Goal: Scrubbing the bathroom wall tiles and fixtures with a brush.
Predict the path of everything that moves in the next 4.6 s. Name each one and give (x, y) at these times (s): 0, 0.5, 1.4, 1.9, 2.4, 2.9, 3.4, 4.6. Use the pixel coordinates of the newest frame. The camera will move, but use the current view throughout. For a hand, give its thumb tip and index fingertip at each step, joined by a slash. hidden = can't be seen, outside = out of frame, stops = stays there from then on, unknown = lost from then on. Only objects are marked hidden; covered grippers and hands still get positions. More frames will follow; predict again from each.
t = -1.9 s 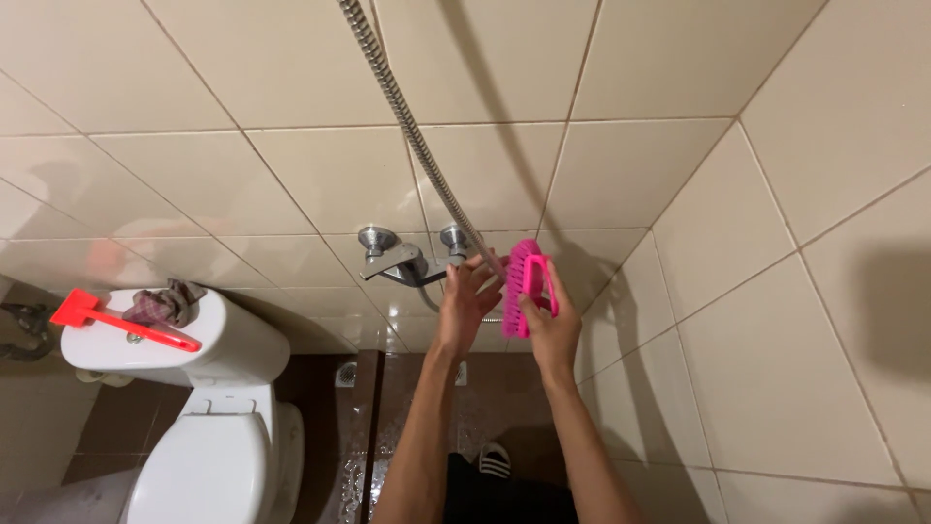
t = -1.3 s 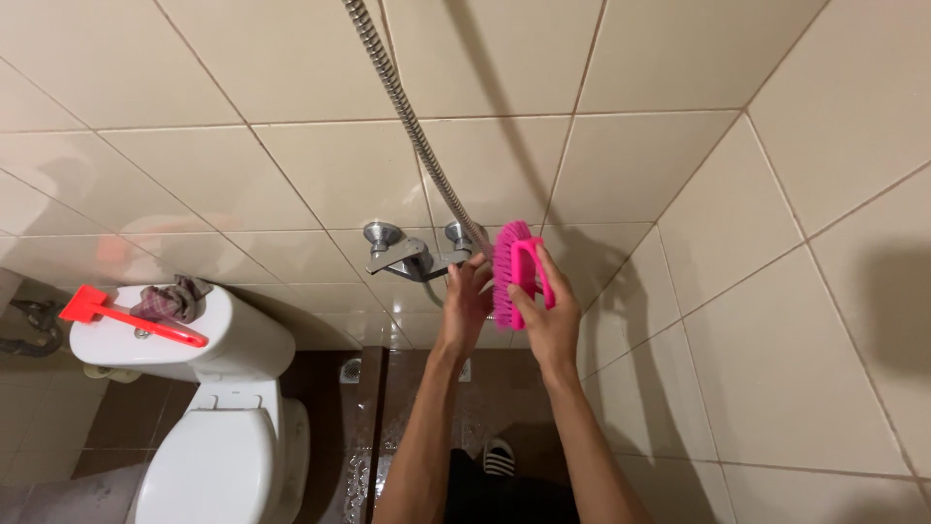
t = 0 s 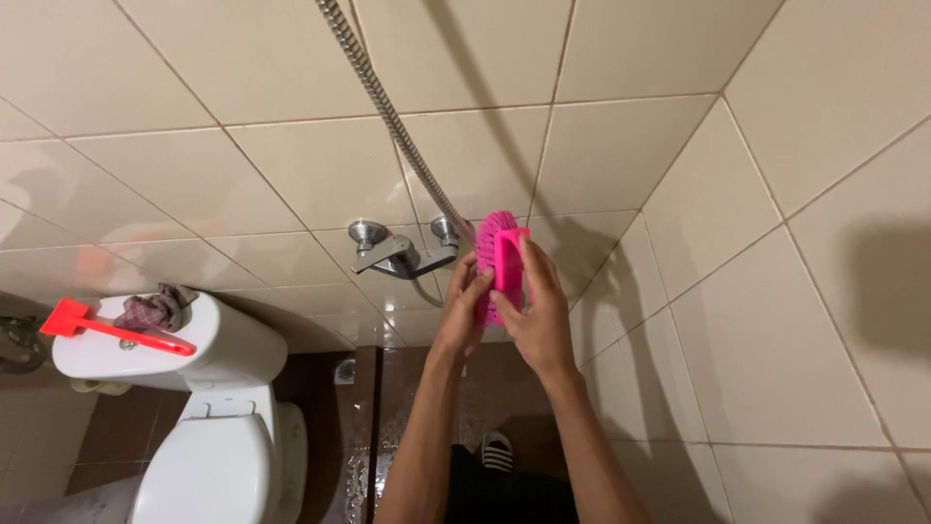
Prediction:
pink scrub brush: (499, 266) (501, 261) (509, 258) (508, 263) (504, 257) (508, 275) (513, 274) (511, 289)
metal shower hose: (436, 192) (432, 196) (433, 196) (439, 199) (434, 198) (431, 205) (438, 206) (437, 211)
left hand: (488, 270)/(488, 249) (484, 262)/(482, 243) (487, 260)/(485, 247) (477, 258)/(485, 246) (470, 258)/(481, 256) (450, 254)/(472, 246) stops
right hand: (492, 294)/(524, 231) (494, 299)/(532, 241) (505, 295)/(525, 266) (500, 303)/(533, 249) (495, 295)/(536, 241) (502, 304)/(536, 258) (509, 300)/(541, 262) (506, 317)/(536, 269)

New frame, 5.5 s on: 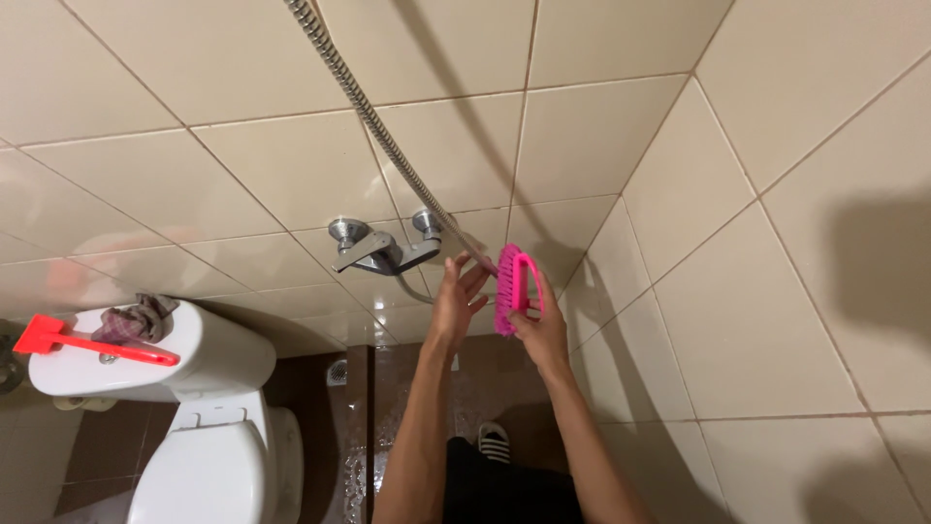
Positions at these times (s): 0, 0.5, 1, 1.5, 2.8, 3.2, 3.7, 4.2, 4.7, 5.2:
pink scrub brush: (515, 288) (505, 278) (490, 255) (466, 230) (361, 140) (335, 126) (304, 94) outside (288, 68) (337, 126)
metal shower hose: (428, 198) (430, 203) (423, 188) (401, 163) (356, 151) (334, 134) (346, 149) (333, 130) (346, 146) (366, 171)
left hand: (447, 260)/(471, 250) (433, 250)/(461, 229) (403, 232)/(435, 205) (383, 219)/(421, 187) (281, 202)/(356, 156) (241, 206)/(322, 141) (220, 199)/(311, 127) (222, 205)/(308, 125) (233, 195)/(324, 123) (271, 200)/(346, 143)
right hand: (509, 315)/(535, 264) (501, 307)/(534, 256) (481, 292)/(519, 233) (465, 273)/(497, 201) (416, 137)/(344, 166) (393, 126)/(320, 157) (369, 90)/(292, 126) outside/(217, 18) (367, 63)/(275, 98) (422, 144)/(321, 158)

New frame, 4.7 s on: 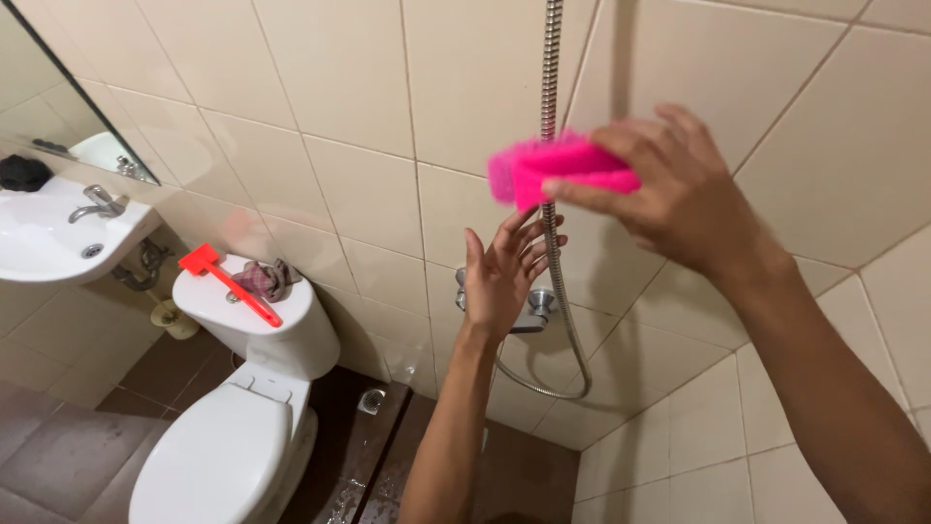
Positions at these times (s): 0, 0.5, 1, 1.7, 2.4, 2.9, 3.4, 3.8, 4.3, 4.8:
pink scrub brush: (563, 170) (561, 213) (566, 164) (563, 168) (568, 171) (545, 239) (555, 192) (538, 242) (592, 166) (742, 122)
metal shower hose: (550, 226) (546, 247) (538, 231) (533, 238) (525, 242) (521, 251) (520, 243) (521, 249) (534, 233) (538, 231)
left hand: (462, 228)/(539, 205) (472, 240)/(538, 222) (477, 256)/(538, 244) (465, 253)/(529, 242) (458, 254)/(518, 241) (451, 252)/(504, 235) (456, 256)/(514, 241) (456, 258)/(504, 250) (495, 260)/(529, 242) (545, 268)/(540, 247)
right hand: (608, 184)/(552, 186) (608, 246)/(549, 229) (615, 187)/(554, 178) (601, 190)/(552, 178) (599, 191)/(554, 189) (591, 249)/(536, 259) (598, 211)/(550, 201) (575, 259)/(522, 261) (604, 216)/(611, 172) (716, 176)/(757, 132)

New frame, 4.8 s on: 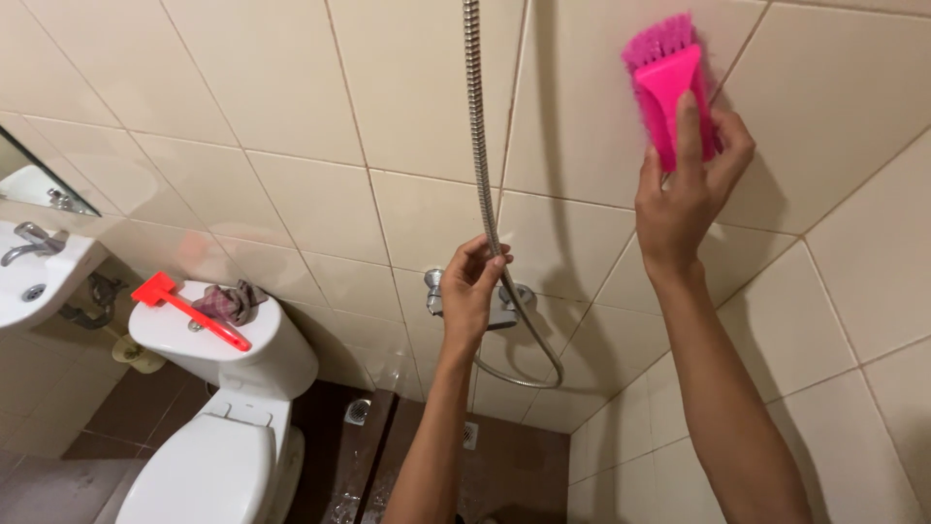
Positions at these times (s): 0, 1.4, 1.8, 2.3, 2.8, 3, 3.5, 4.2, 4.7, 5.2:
pink scrub brush: (671, 96) (624, 125) (611, 132) (639, 72) (641, 97) (663, 63) (643, 100) (583, 177) (570, 172) (602, 77)
metal shower hose: (489, 221) (484, 197) (488, 205) (493, 204) (497, 205) (499, 204) (492, 204) (488, 205) (484, 209) (484, 211)
left hand: (500, 258)/(493, 237) (502, 233)/(483, 192) (502, 232)/(484, 191) (516, 203)/(518, 154) (523, 183)/(536, 97) (518, 172)/(543, 101) (517, 170)/(518, 81) (499, 167)/(508, 99) stops
right hand: (653, 152)/(685, 104) (628, 168)/(618, 134) (611, 173)/(617, 137) (629, 131)/(645, 79) (633, 144)/(633, 109) (660, 111)/(659, 71) (653, 129)/(623, 110) (578, 198)/(555, 185) (569, 195)/(545, 180) (629, 108)/(585, 84)

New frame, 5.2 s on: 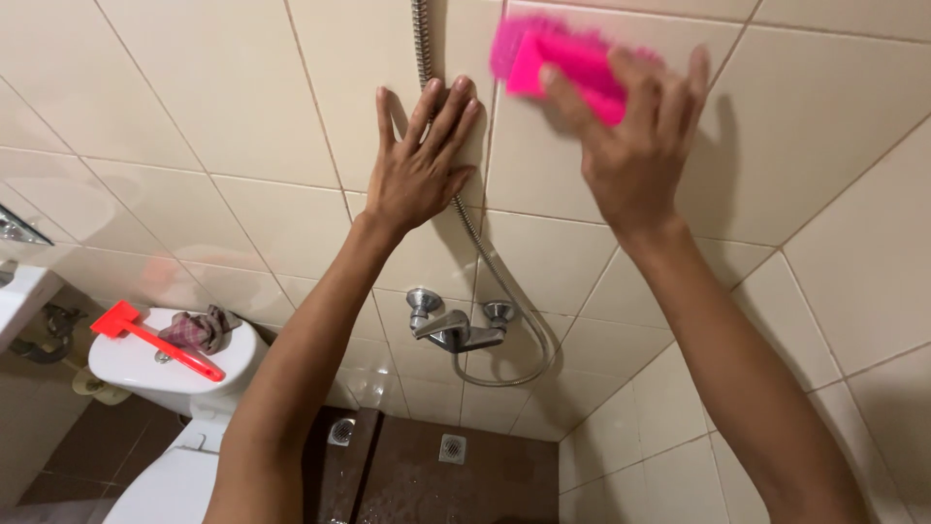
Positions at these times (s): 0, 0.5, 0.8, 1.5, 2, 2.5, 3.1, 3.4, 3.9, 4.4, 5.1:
pink scrub brush: (572, 70) (641, 61) (632, 67) (641, 95) (656, 118) (739, 103) (705, 124) (773, 123) (852, 139) (753, 124) (829, 97)
metal shower hose: (461, 214) (461, 211) (464, 212) (461, 208) (467, 207) (497, 213) (497, 203) stops
left hand: (473, 172)/(476, 99) (475, 167)/(474, 101) (477, 167)/(475, 101) (474, 161)/(469, 99) (469, 153)/(466, 98) (504, 171)/(533, 120) (624, 164)/(685, 110) (678, 159)/(767, 109) (766, 165)/(867, 117) (683, 156)/(752, 103) (698, 166)/(782, 105)
right hand: (602, 101)/(554, 78) (621, 127)/(637, 78) (611, 122)/(650, 70) (614, 151)/(657, 105) (634, 164)/(669, 124) (695, 145)/(771, 108) (683, 176)/(717, 127) (744, 172)/(808, 128) (801, 177)/(887, 145) (726, 172)/(783, 130) (830, 128)/(821, 96)

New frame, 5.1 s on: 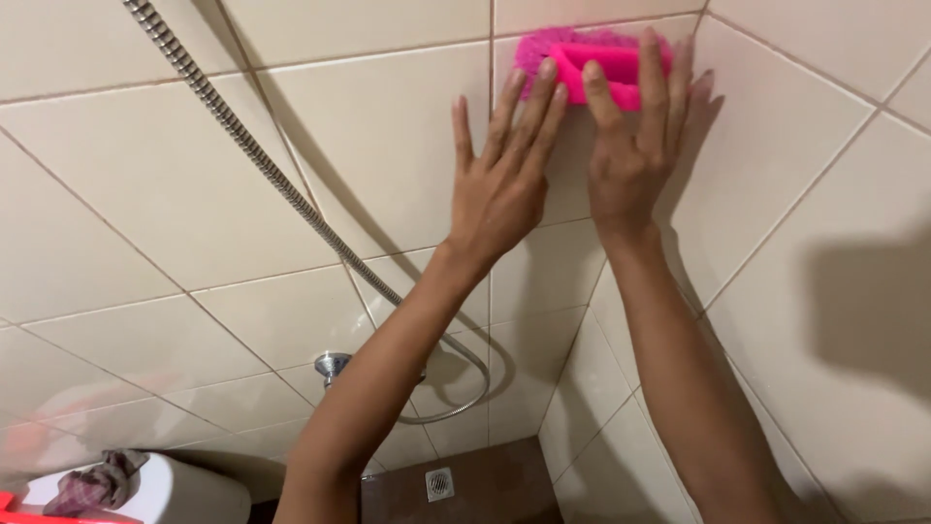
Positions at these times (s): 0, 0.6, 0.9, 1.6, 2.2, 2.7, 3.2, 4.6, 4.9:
pink scrub brush: (594, 68) (614, 66) (539, 82) (601, 66) (588, 92) (545, 175) (529, 221) (537, 222) (535, 230)
left hand: (515, 160)/(555, 87) (531, 157)/(579, 90) (472, 181)/(493, 118) (522, 164)/(559, 100) (511, 186)/(547, 124) (484, 257)/(508, 206) (481, 300)/(495, 251) (518, 241)/(515, 209) (516, 252)/(512, 218)
right hand: (608, 94)/(587, 69) (626, 91)/(604, 57) (534, 108)/(511, 79) (584, 112)/(582, 62) (580, 126)/(563, 98) (537, 209)/(521, 186) (516, 257)/(508, 235) (536, 248)/(528, 224) (541, 261)/(536, 236)

